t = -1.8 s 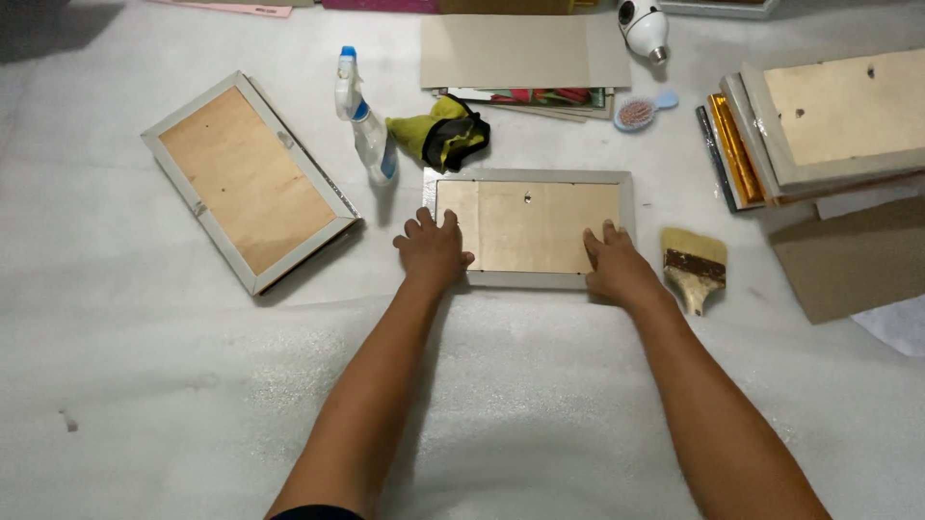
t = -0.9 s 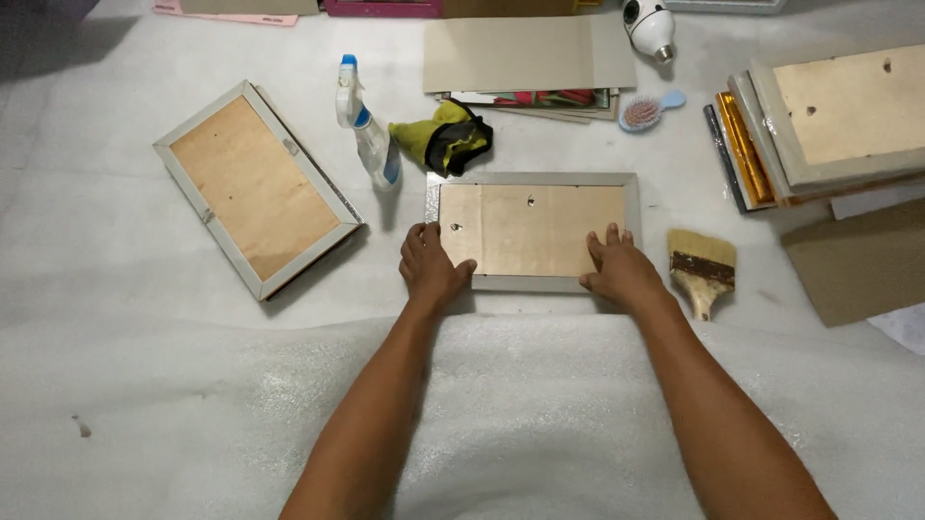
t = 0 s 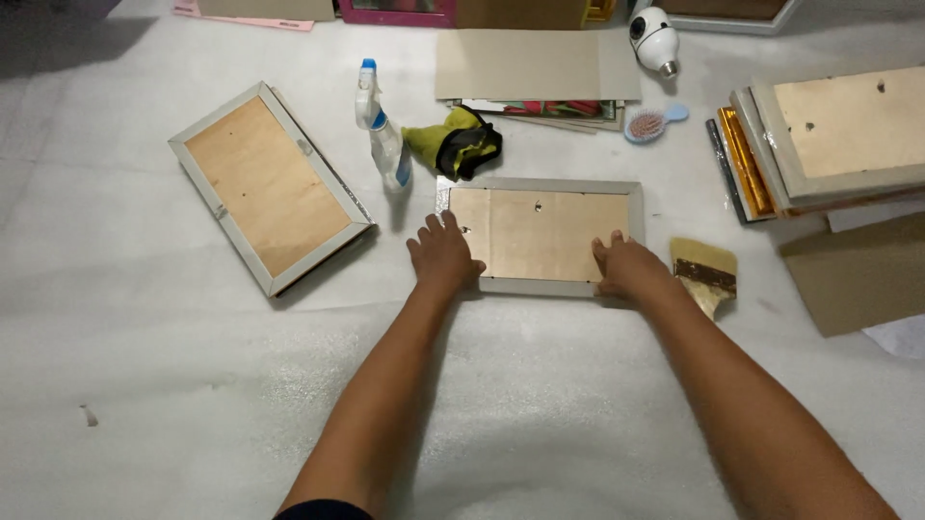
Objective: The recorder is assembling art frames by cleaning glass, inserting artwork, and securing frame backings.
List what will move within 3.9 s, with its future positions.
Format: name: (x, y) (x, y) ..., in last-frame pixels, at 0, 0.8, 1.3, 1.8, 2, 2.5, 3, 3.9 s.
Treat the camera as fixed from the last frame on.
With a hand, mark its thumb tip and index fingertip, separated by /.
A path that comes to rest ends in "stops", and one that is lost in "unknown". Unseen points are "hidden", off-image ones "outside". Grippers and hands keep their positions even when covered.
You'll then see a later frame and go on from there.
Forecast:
left hand: (481, 268)/(445, 216) (472, 266)/(477, 198) (469, 267)/(478, 196) (466, 268)/(475, 195) (467, 265)/(475, 196) (470, 261)/(467, 193) (487, 260)/(439, 236) (484, 264)/(447, 230)
right hand: (601, 287)/(596, 244) (591, 245)/(585, 194) (591, 234)/(581, 200) (586, 246)/(580, 200) (583, 272)/(582, 200) (587, 276)/(592, 198) (603, 272)/(640, 240) (597, 277)/(634, 236)

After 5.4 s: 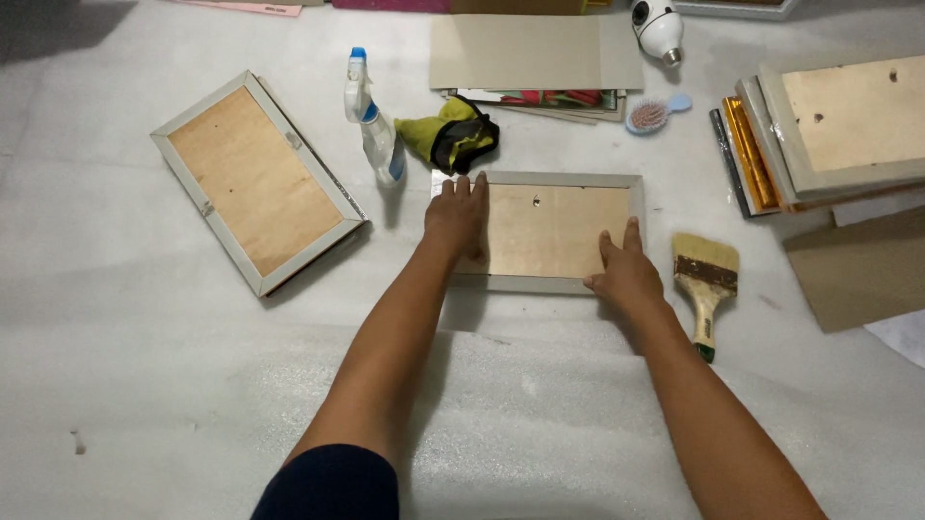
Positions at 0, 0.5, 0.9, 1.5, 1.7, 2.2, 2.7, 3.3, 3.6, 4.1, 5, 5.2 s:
gold-trimmed picture frame with red tulip print: (538, 233) (538, 233) (536, 231) (540, 231) (537, 227) (538, 225) (544, 214) (605, 100) (595, 170) (403, 230) (373, 223) (386, 220)
left hand: (474, 257)/(476, 176) (474, 261)/(476, 183) (474, 259)/(477, 186) (486, 258)/(460, 179) (475, 241)/(431, 209) (449, 212)/(420, 216) (453, 197)/(444, 196) (407, 91)/(397, 67) (306, 221)/(406, 119) (387, 293)/(389, 291) (362, 293)/(353, 293) (361, 297)/(340, 305)
right hand: (588, 279)/(606, 237) (588, 283)/(606, 238) (589, 281)/(605, 237) (610, 264)/(616, 242) (648, 233)/(660, 225) (617, 240)/(636, 242) (630, 236)/(649, 243) (758, 141)/(805, 120) (843, 254)/outside (643, 365)/(710, 323) (539, 333)/(514, 280) (540, 304)/(522, 308)

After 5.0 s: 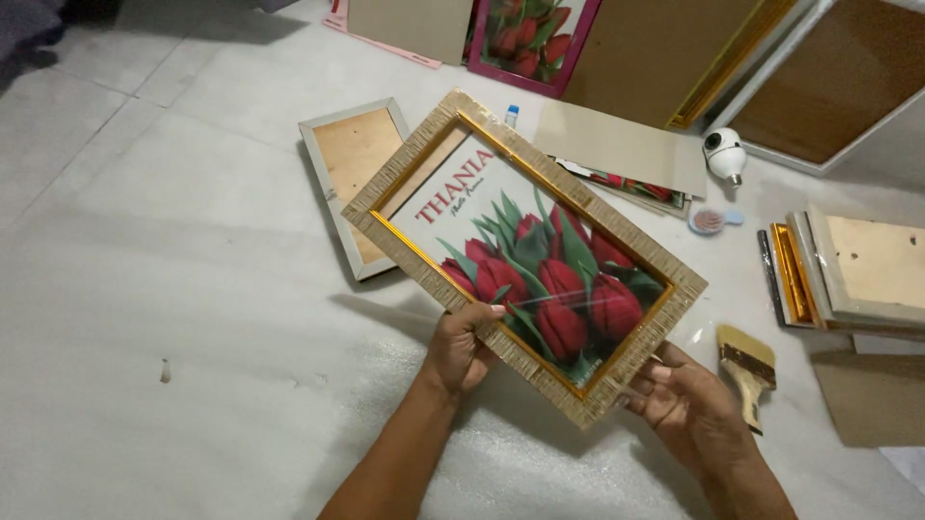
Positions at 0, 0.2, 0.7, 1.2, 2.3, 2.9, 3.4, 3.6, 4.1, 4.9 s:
gold-trimmed picture frame with red tulip print: (523, 257) (530, 258) (545, 258) (537, 252) (408, 172) (385, 173) (369, 156) (371, 161) (371, 165) (384, 177)
left hand: (497, 312)/(492, 310) (496, 316)/(481, 318) (481, 291)/(496, 280) (469, 290)/(481, 283) (470, 297)/(404, 273) (473, 270)/(419, 244) (474, 254)/(428, 233) (478, 253)/(431, 228) (475, 256)/(438, 230) (473, 260)/(431, 239)
right hand: (656, 376)/(625, 332) (647, 357)/(621, 360) (668, 355)/(639, 352) (654, 359)/(627, 358) (489, 220)/(481, 229) (435, 227)/(417, 231) (482, 291)/(417, 255) (492, 298)/(427, 263) (498, 279)/(441, 247) (425, 235)/(421, 241)

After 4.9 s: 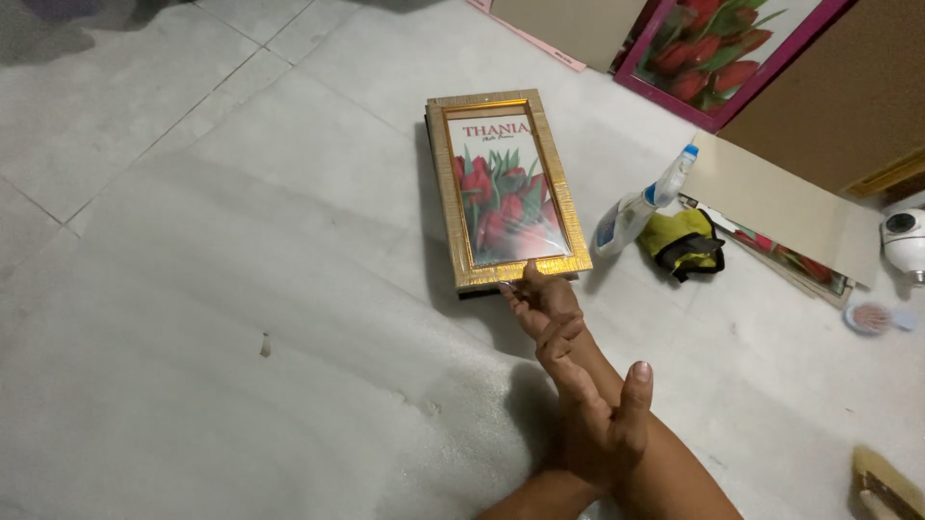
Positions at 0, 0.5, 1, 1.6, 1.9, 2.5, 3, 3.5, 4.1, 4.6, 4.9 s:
gold-trimmed picture frame with gray tulip print: outside outside outside outside outside outside outside outside outside (795, 276) (737, 283)
left hand: (635, 368)/(584, 321) (643, 369)/(598, 315) (681, 380)/(659, 336) outside (920, 492)/(886, 452) (837, 441)/(811, 415) (834, 440)/(806, 407) (833, 441)/(804, 406) (837, 405)/(806, 376) (850, 375)/(805, 338) (820, 360)/(778, 330)
right hand: (536, 265)/(528, 268) (530, 277)/(526, 271) (634, 297)/(621, 297) outside outside outside outside outside outside outside outside

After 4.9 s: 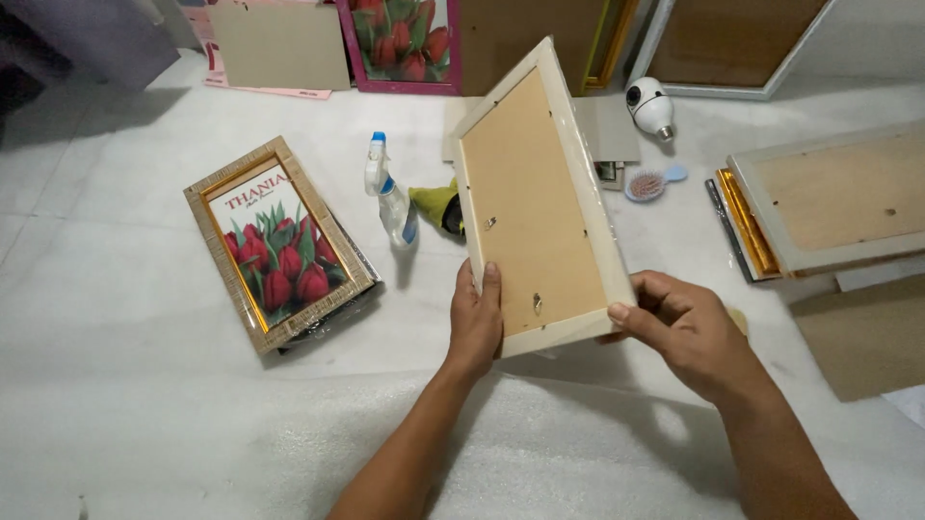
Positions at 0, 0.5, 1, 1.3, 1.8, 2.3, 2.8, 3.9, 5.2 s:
gold-trimmed picture frame with gray tulip print: (535, 209) (536, 213) (543, 224) (546, 220) (543, 234) (549, 233) (553, 224) (549, 226) (533, 259)
left hand: (492, 265)/(482, 252) (488, 265)/(569, 304) (507, 272)/(572, 310) (511, 263)/(571, 311) (506, 275)/(568, 321) (502, 277)/(576, 323) (499, 272)/(576, 320) (498, 272)/(474, 258) (508, 295)/(507, 296)
right hand: (615, 311)/(603, 300) (645, 258)/(677, 235) (655, 249)/(671, 239) (660, 248)/(667, 240) (663, 253)/(669, 244) (668, 256)/(670, 251) (677, 256)/(677, 252) (628, 280)/(629, 258) (659, 278)/(669, 290)

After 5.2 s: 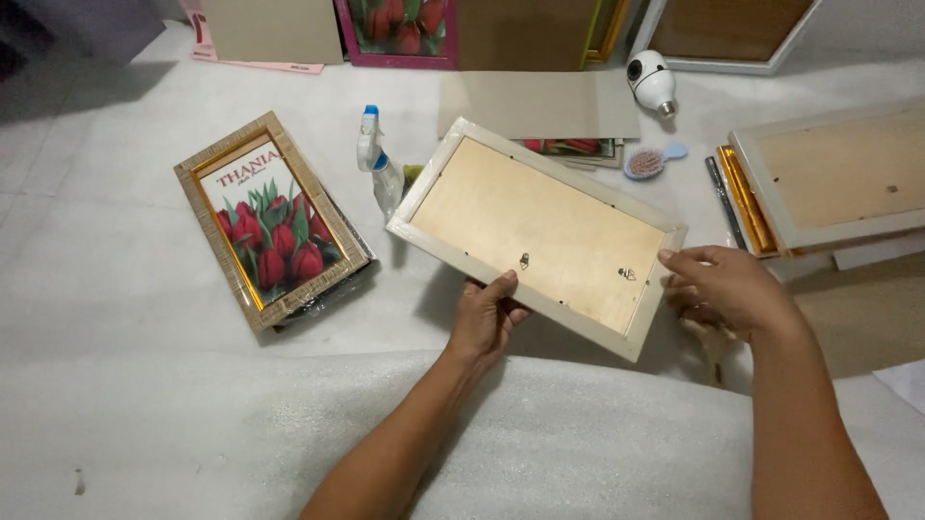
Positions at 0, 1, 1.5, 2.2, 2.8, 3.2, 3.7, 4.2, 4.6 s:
gold-trimmed picture frame with gray tulip print: (535, 237) (516, 280) (519, 271) (519, 271) (519, 271) (519, 271) (519, 271) (527, 276) (525, 279)
left hand: (508, 274)/(507, 275) (526, 321)/(510, 326) (528, 326)/(510, 298) (376, 386)/(352, 380) outside/(458, 452) outside/(464, 474) (472, 242)/(458, 225) (446, 257)/(418, 256) (428, 259)/(410, 257)
right hand: (666, 256)/(675, 269) (605, 292)/(641, 253) (640, 329)/(652, 297) (645, 449)/(657, 387) (591, 327)/(596, 278) (540, 284)/(540, 258) (559, 346)/(556, 321) (639, 282)/(661, 280) (617, 276)/(639, 282)

